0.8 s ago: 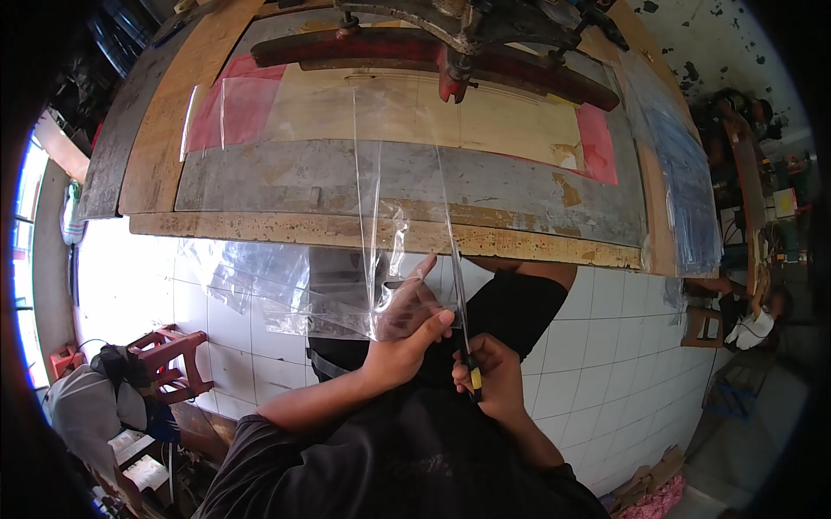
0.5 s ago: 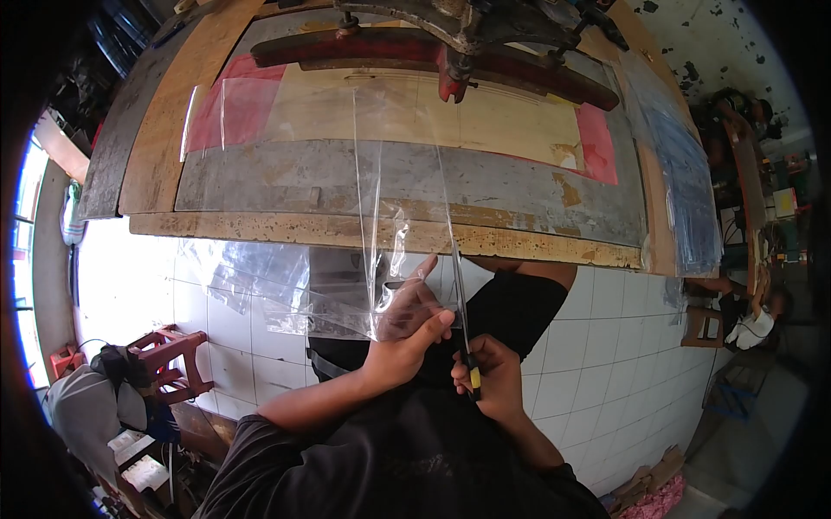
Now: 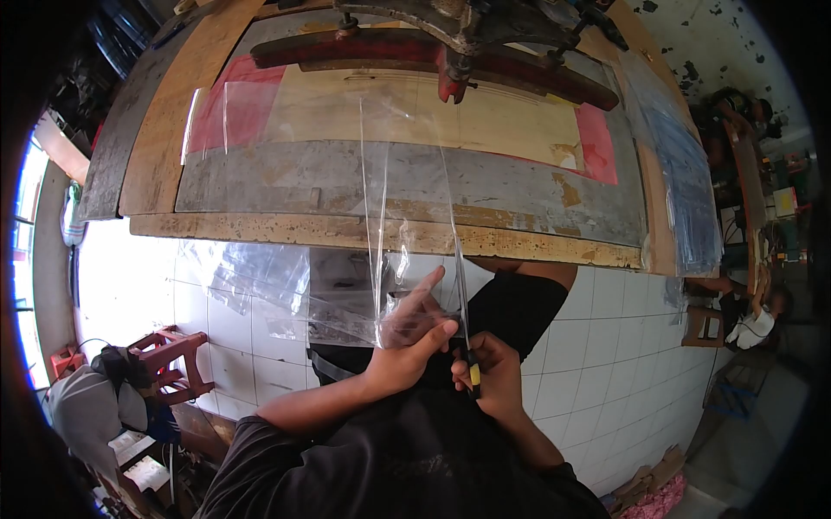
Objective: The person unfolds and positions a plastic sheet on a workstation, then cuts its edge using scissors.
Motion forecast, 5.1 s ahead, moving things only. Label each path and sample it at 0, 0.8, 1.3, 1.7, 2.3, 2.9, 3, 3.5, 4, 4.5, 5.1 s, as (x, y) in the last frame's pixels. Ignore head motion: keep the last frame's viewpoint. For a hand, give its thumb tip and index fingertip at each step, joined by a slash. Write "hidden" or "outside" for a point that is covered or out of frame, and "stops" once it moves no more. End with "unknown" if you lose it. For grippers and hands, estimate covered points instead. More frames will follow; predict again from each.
scissors with black and yellow handles: (466, 327) (468, 325) (471, 321) (472, 321) (472, 321) (473, 325) (473, 323) (472, 322) (474, 323) (475, 323) (529, 310)
left hand: (452, 326)/(438, 273) (454, 336)/(442, 283) (457, 341)/(445, 286) (456, 342)/(445, 287) (457, 346)/(442, 288) (455, 351)/(435, 286) stops
right hand: (445, 367)/(460, 355) (446, 365)/(458, 355) (450, 361)/(462, 352) (450, 361)/(461, 348) (451, 360)/(465, 349) (451, 365)/(466, 354) (451, 362)/(465, 351) (450, 361)/(467, 350) (454, 362)/(469, 352) (455, 361)/(470, 353) (479, 341)/(496, 316)

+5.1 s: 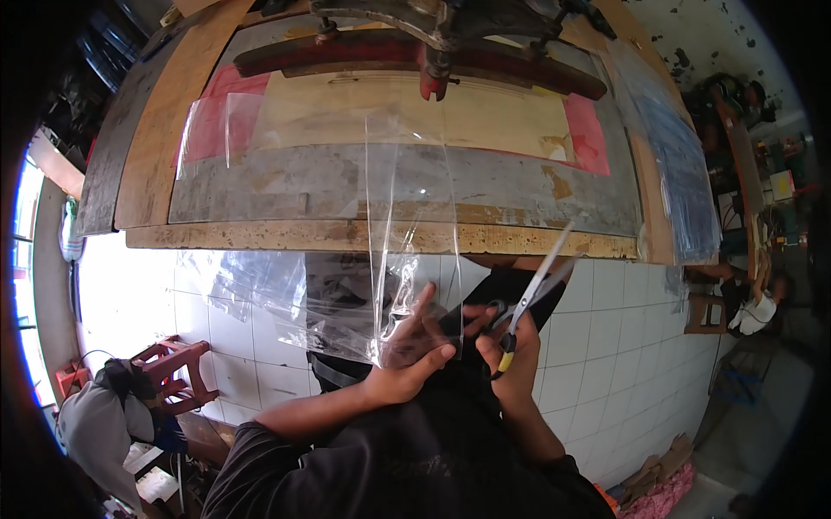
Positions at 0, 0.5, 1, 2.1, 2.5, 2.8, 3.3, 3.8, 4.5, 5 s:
clear plastic sheet: (338, 234) (337, 231) (338, 233) (339, 234) (339, 233) (339, 233) (340, 234) (340, 234) (307, 226) (257, 234)
scissors with black and yellow handles: (522, 306) (472, 307) (466, 316) (467, 317) (467, 316) (467, 317) (469, 315) (477, 314) (546, 293) (606, 175)
left hand: (450, 353)/(427, 288) (449, 353)/(427, 286) (450, 353)/(431, 287) (452, 352)/(434, 289) (453, 352)/(435, 287) (453, 352)/(435, 287) (451, 353)/(432, 289) (452, 356)/(430, 287) (408, 358)/(410, 300) (335, 379)/(344, 342)
right hand: (472, 340)/(489, 313) (450, 347)/(461, 320) (445, 354)/(456, 337) (449, 350)/(460, 346) (449, 348)/(461, 345) (449, 349)/(461, 345) (448, 351)/(458, 344) (456, 354)/(465, 335) (527, 322)/(544, 286) (615, 226)/(631, 201)

